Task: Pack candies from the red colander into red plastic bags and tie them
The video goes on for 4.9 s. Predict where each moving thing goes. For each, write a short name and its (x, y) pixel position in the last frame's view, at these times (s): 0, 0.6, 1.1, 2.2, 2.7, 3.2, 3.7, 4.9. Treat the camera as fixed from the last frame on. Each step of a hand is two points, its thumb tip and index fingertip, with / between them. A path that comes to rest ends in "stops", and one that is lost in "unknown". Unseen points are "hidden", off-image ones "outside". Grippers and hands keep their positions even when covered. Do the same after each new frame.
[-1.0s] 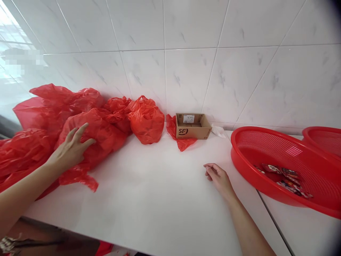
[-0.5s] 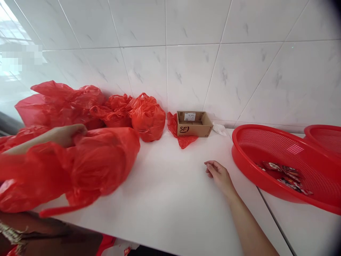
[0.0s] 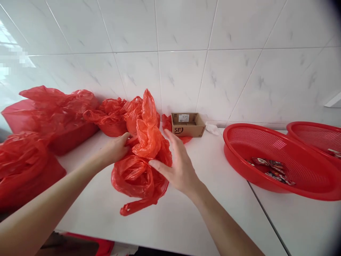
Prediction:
large red bag stuffed with plastic bags: (140, 174) (144, 163) hidden (97, 154) stops
small red plastic bag: (149, 132) (179, 131) (209, 150) (187, 176) (190, 179) (191, 180) (190, 181) (194, 193)
left hand: (132, 144)/(134, 140) (139, 165)/(142, 146) unknown
right hand: (152, 162)/(163, 133) (195, 133)/(191, 127) (211, 158)/(212, 151) (220, 177)/(209, 170) (202, 190)/(198, 174) (211, 179)/(208, 182) (215, 169)/(215, 167) (226, 208)/(209, 187)

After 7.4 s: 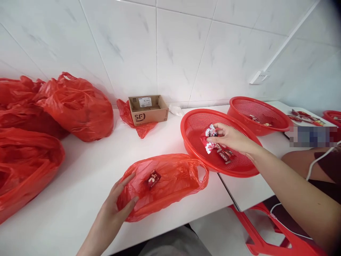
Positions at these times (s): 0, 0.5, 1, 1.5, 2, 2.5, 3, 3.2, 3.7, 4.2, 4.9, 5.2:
small red plastic bag: (163, 185) (158, 186) (161, 189) (163, 187) (161, 186) (161, 187) (159, 188) (160, 186) (156, 189) (156, 190) (158, 189) (159, 190)
dark red candy packet with white label: (153, 179) (153, 179) (149, 174) (148, 185) (152, 189) stops
pink and white candy packets: (212, 139) (165, 174) hidden hidden hidden (170, 177) stops
dark red candy packet with white label: (213, 147) (213, 147) (213, 147) (213, 147) (213, 147) (213, 147) (210, 135) (206, 141) (144, 185) (140, 191) stops
red candy packet with white lettering: (225, 155) (225, 155) (225, 155) (225, 155) (225, 155) (225, 155) (225, 155) (225, 155) (225, 155) (225, 155) (223, 152) (227, 148)
left hand: (136, 191)/(134, 173) (138, 195)/(135, 169) (137, 190)/(133, 170) (145, 189)/(152, 191) (135, 189)/(135, 170) (136, 196)/(136, 176) (131, 196)/(128, 175) (131, 194)/(130, 174) (133, 197)/(130, 175) stops
right hand: (207, 139)/(209, 134) (166, 179)/(162, 170) (151, 173)/(147, 173) (148, 177)/(146, 183) (151, 167)/(148, 161) (217, 142)/(214, 134) (209, 140)/(207, 133) (202, 147)/(199, 134) (153, 187)/(149, 169) (160, 194)/(155, 192) (219, 157)/(217, 150) (225, 152)/(221, 146)

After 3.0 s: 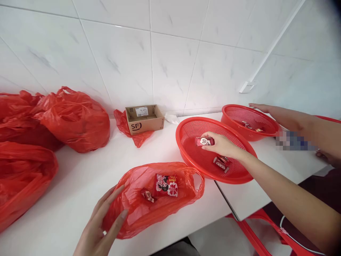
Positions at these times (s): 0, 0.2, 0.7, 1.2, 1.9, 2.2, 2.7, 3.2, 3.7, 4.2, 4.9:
red colander: (249, 122) (249, 122) (249, 122) (249, 122) (249, 122) (249, 122) (249, 122) (249, 122) (290, 151) (258, 168) (217, 135)
dark red candy packet with white label: (205, 142) (199, 148) (140, 195) (136, 202) stops
red candy packet with white lettering: (222, 164) (222, 164) (222, 164) (222, 164) (219, 158) (223, 154) (158, 182) (151, 196) stops
left hand: (126, 208)/(124, 186) (126, 206)/(126, 185) (128, 209)/(126, 186) (125, 210)/(123, 187) (129, 209)/(124, 187) (126, 210)/(124, 188) (132, 201)/(125, 179) (118, 211)/(103, 187) (114, 218)/(99, 190) (120, 208)/(106, 185) (111, 235)/(116, 230)
right hand: (203, 147)/(202, 140) (196, 155)/(193, 142) (149, 197)/(145, 178) (156, 204)/(151, 202) (215, 163)/(213, 156) (221, 159)/(216, 152) (166, 177)/(161, 165) (225, 158)/(228, 148) (261, 150)/(268, 143) (209, 158)/(210, 147) (174, 174)/(174, 152)

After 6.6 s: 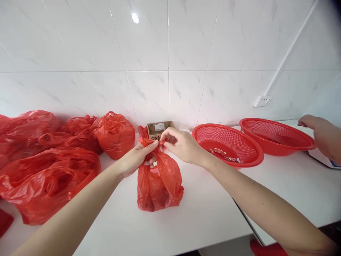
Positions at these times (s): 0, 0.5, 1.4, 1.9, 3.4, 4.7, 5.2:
small red plastic bag: (159, 181) (162, 173) (166, 190) (169, 194) (170, 188) (171, 211) (159, 189)
left hand: (160, 140)/(161, 152) (154, 163)/(160, 163) (140, 193)/(146, 193) (150, 185)/(152, 190) (159, 173)/(156, 170) (168, 180)/(166, 198) (164, 189)/(165, 188)
right hand: (167, 144)/(162, 144) (163, 146)/(155, 143) (187, 163)/(188, 172) (180, 171)/(180, 175) (178, 165)/(180, 169) (164, 172)/(161, 172) (174, 186)/(170, 183)

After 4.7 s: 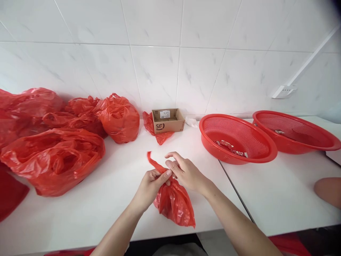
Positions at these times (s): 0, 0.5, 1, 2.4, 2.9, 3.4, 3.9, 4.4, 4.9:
small red plastic bag: (174, 199) (163, 177) (169, 196) hidden hidden hidden hidden hidden hidden
small red plastic bag: hidden hidden hidden hidden hidden hidden (78, 150) (134, 146) (171, 175)
left hand: (172, 169)/(170, 186) (168, 178)/(169, 177) (161, 180)/(165, 176) unknown
right hand: (168, 161)/(165, 160) (178, 175)/(175, 172) (170, 178)/(170, 172) (175, 179)/(176, 179) (175, 180)/(178, 179) (175, 181)/(176, 181) (174, 182)/(174, 184) (176, 173)/(175, 169) (203, 163)/(195, 163)

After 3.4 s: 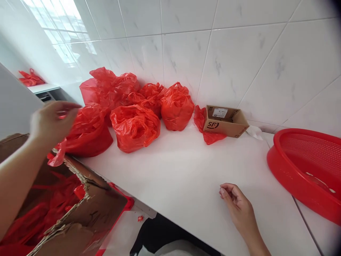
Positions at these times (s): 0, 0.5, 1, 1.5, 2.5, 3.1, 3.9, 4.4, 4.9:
small red plastic bag: hidden (146, 124) (200, 137) (228, 183) (229, 188) (231, 193) (219, 181) (211, 179) (232, 199)
right hand: (222, 189)/(221, 190) (222, 191)/(220, 192) (232, 184)/(227, 177) (283, 192)/(262, 185) (247, 198)/(240, 199) (233, 215)/(226, 175) (247, 197)/(247, 175) (339, 209)/(312, 183) (335, 197)/(329, 188)

